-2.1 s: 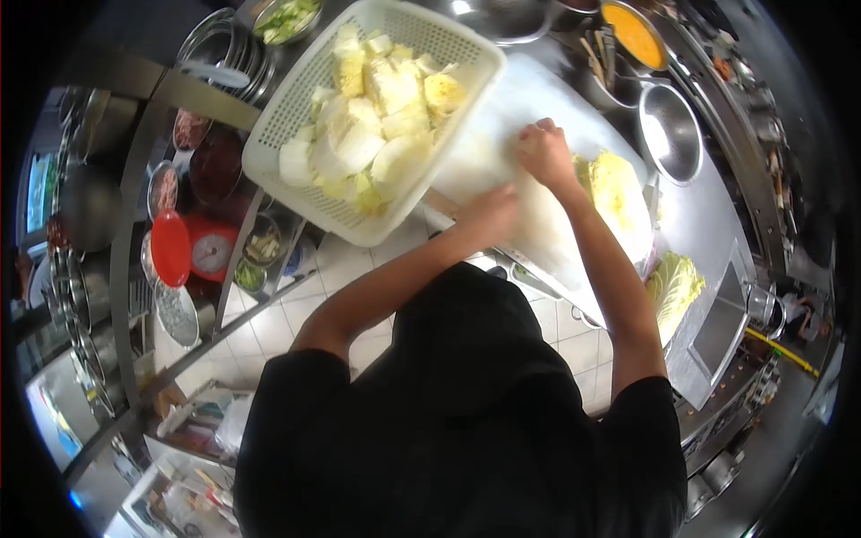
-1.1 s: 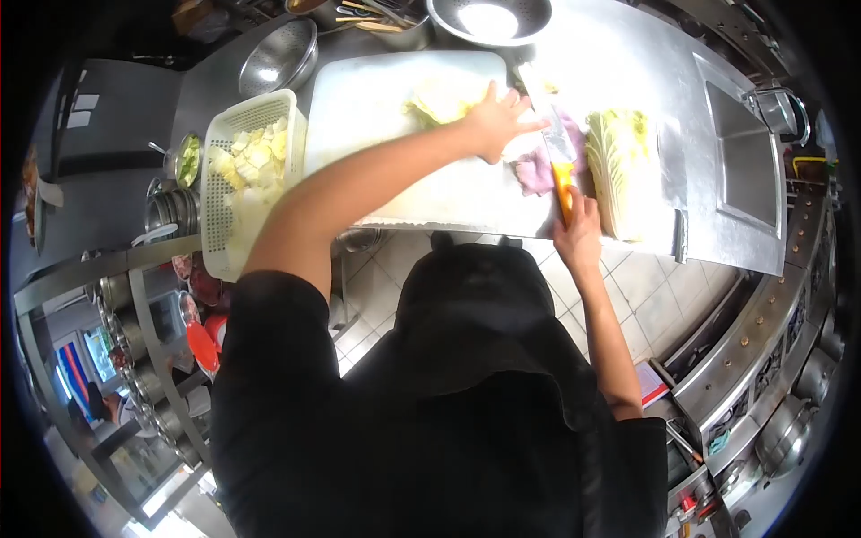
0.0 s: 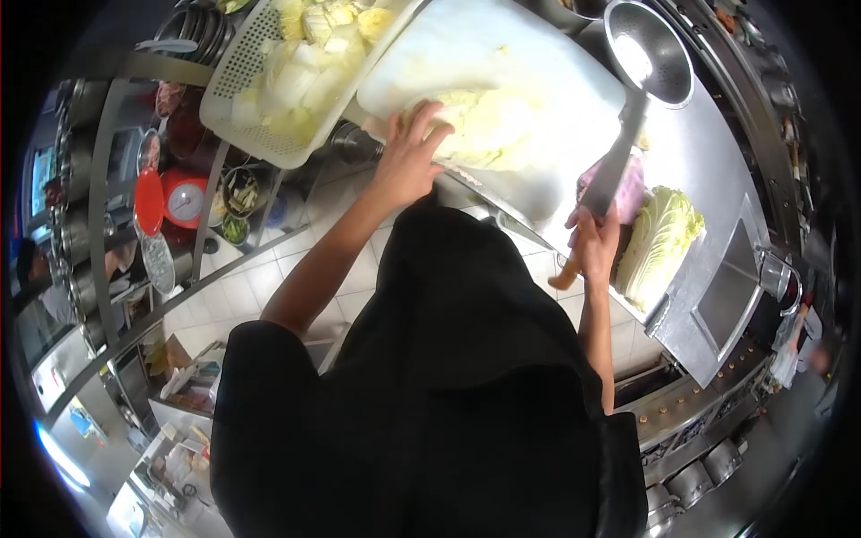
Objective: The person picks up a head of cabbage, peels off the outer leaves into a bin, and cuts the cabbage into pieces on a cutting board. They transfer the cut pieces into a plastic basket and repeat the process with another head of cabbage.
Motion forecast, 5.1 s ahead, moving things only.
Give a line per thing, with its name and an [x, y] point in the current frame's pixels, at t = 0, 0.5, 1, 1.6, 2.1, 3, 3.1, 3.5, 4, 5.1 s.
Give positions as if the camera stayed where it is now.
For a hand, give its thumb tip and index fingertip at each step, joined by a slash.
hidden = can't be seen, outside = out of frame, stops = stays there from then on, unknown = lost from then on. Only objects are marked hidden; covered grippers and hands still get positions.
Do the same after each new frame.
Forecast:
yellow-handled knife: [607, 182] [560, 148] [538, 119] [518, 114] [496, 134] [466, 138] [468, 145] [461, 118] [584, 127] [593, 131]
halved napa cabbage: [478, 129] [482, 109] [487, 103] [473, 101] [469, 93] [466, 99] [469, 97] [475, 80] [475, 80] [491, 87]
cabbage core end: hidden hidden hidden hidden hidden [459, 127] [462, 129] [449, 146] [421, 155] [635, 123]
left hand: [440, 164]/[451, 128] [494, 135]/[508, 79] [478, 133]/[472, 63] [454, 128]/[455, 76] [451, 124]/[452, 82] [424, 121]/[428, 96] [425, 121]/[430, 97] [412, 135]/[423, 105] [429, 155]/[432, 123] [482, 125]/[464, 58]
right hand: [583, 215]/[591, 198] [570, 204]/[576, 196] [552, 165]/[556, 148] [524, 158]/[531, 143] [499, 162]/[505, 146] [480, 191]/[481, 172] [481, 200]/[481, 181] [476, 149]/[481, 135] [592, 163]/[614, 157] [498, 107]/[522, 64]

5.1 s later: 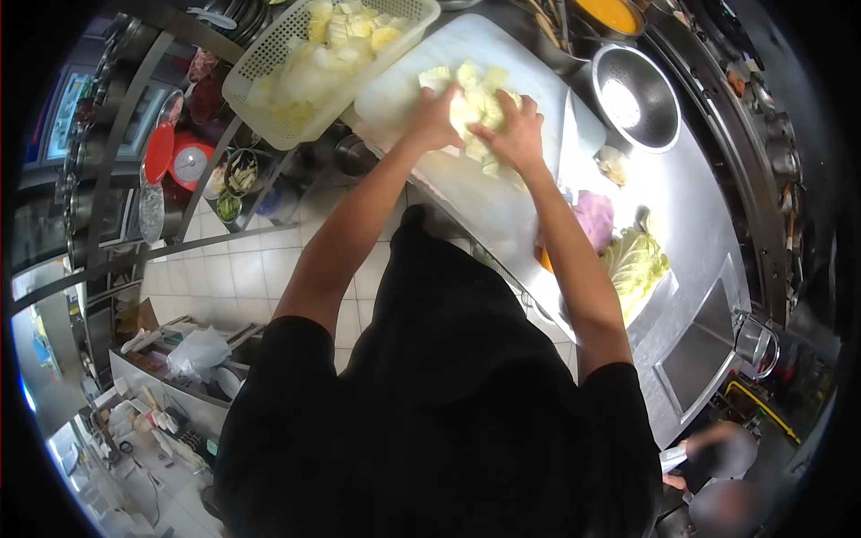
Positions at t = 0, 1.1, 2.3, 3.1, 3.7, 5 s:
pile of chopped cabbage: [323, 61] [323, 61] [320, 63] [293, 42] [320, 58] [321, 57]
left hand: [458, 144]/[453, 82] [335, 74]/[344, 41] [310, 34]/[321, 22] [283, 6]/outside [309, 32]/[309, 22] [281, 52]/[279, 39]
right hand: [474, 128]/[504, 93] [469, 91]/[478, 67] [370, 27]/[380, 9] outside [347, 16]/outside [377, 29]/[366, 13]

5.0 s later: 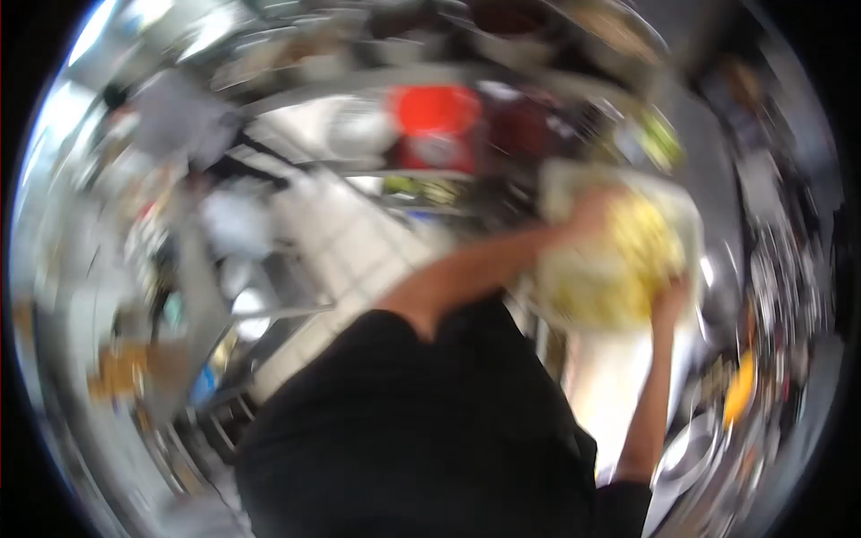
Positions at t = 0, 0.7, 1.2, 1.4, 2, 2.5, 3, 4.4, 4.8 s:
pile of chopped cabbage: [619, 256] [640, 273] [638, 264] [641, 265] [642, 279] [627, 270] [631, 266] [634, 289] [638, 299]
left hand: [611, 216]/[622, 205] [642, 236]/[656, 230] [563, 201]/[572, 198] [603, 249]/[619, 236] [607, 246]/[625, 244] [574, 251]/[587, 243] [609, 242]/[619, 233] [626, 236]/[653, 229] [641, 263]/[664, 255]
right hand: [657, 285]/[667, 266] [657, 280]/[684, 260] [609, 272]/[618, 239] [650, 275]/[666, 262] [653, 304]/[671, 284] [637, 284]/[639, 276] [643, 311]/[648, 290] [638, 269]/[638, 280] [643, 266]/[659, 264]

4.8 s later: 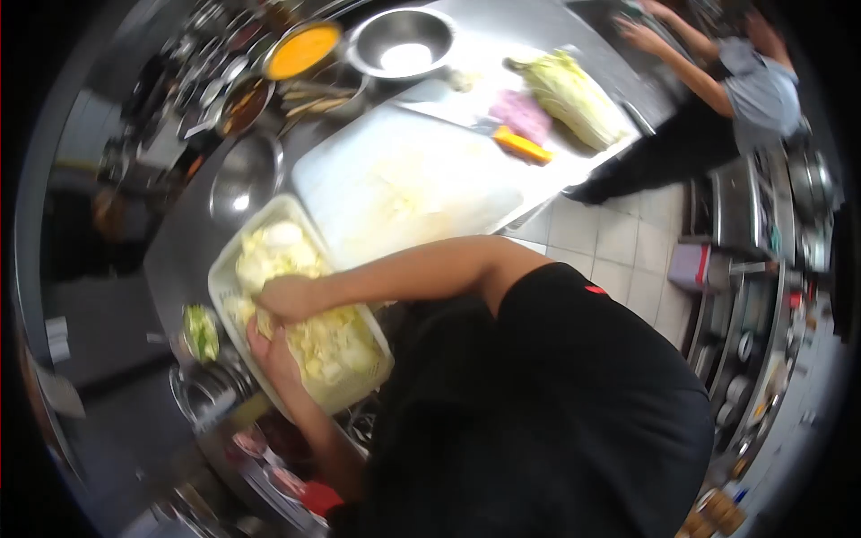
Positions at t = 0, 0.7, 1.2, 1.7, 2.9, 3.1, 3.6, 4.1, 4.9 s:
pile of chopped cabbage: [303, 309] [294, 305] [300, 313] [286, 315] [292, 338] [301, 328] [298, 330] [309, 322] [305, 315]
left hand: [280, 328]/[256, 312] [321, 353]/[293, 342] [287, 325]/[259, 323] [268, 370]/[257, 359] [236, 322]/[222, 297] [250, 317]/[235, 294] [257, 334]/[242, 322] [303, 319]/[281, 297] [285, 306]/[279, 298]
right hand: [280, 324]/[265, 305] [297, 313]/[286, 304] [281, 317]/[262, 289] [285, 381]/[259, 353] [282, 300]/[264, 286] [276, 321]/[264, 304] [275, 283]/[261, 274] [304, 277]/[284, 273] [316, 276]/[294, 244]

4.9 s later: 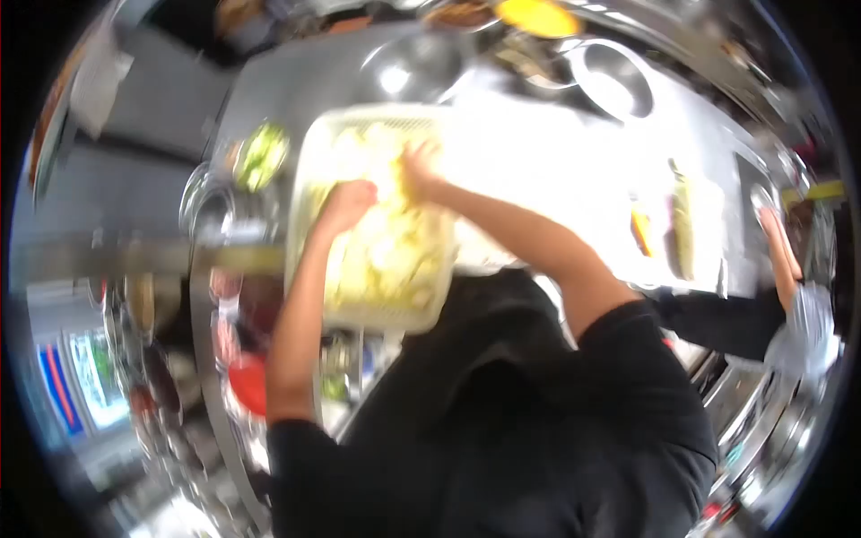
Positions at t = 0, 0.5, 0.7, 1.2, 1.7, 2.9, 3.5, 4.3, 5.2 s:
whole napa cabbage: [693, 226] [693, 226] [693, 226] [693, 226] [693, 226] [693, 226] [693, 226] [695, 222] [581, 202]
pile of chopped cabbage: [379, 215] [381, 223] [383, 227] [373, 229] [374, 224] [376, 219] [367, 214] [400, 208] [400, 208]
left hand: [379, 194]/[377, 184] [363, 182]/[359, 156] [368, 180]/[352, 155] [367, 201]/[351, 184] [364, 217]/[339, 175] [353, 279]/[336, 241] [326, 251]/[314, 217] [643, 254]/[643, 226] [565, 215]/[593, 193]
right hand: [409, 192]/[411, 152] [381, 174]/[387, 149] [378, 180]/[385, 157] [407, 180]/[389, 172] [371, 200]/[363, 176] [387, 182]/[355, 159] [358, 177]/[388, 170] [690, 261]/[720, 232] [687, 243]/[690, 218]

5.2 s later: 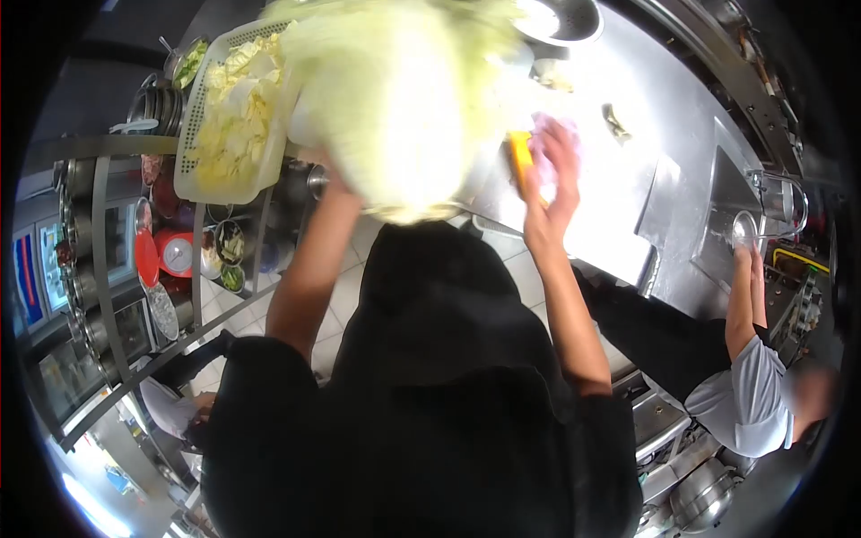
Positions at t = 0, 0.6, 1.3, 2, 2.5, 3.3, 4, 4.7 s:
yellow-handled knife: [517, 141] [517, 141] [517, 141] [517, 141] [517, 141] [517, 105] [520, 112] [520, 112]
whole napa cabbage: [397, 101] [154, 214] [171, 172] [190, 232] [182, 246] [322, 76] [381, 75] [361, 76]
left hand: [330, 104]/[385, 83] [165, 214]/[189, 192] [177, 171]/[198, 155] [195, 231]/[212, 208] [187, 249]/[202, 223] [296, 79]/[338, 72] [340, 101]/[371, 93] [333, 98]/[365, 78]
right hand: [531, 167]/[545, 133] [364, 72]/[396, 48] [447, 94]/[453, 92] [616, 67]/[615, 51] [334, 108]/[354, 75] [517, 137]/[516, 128] [384, 143]/[398, 91] [382, 113]/[416, 80]

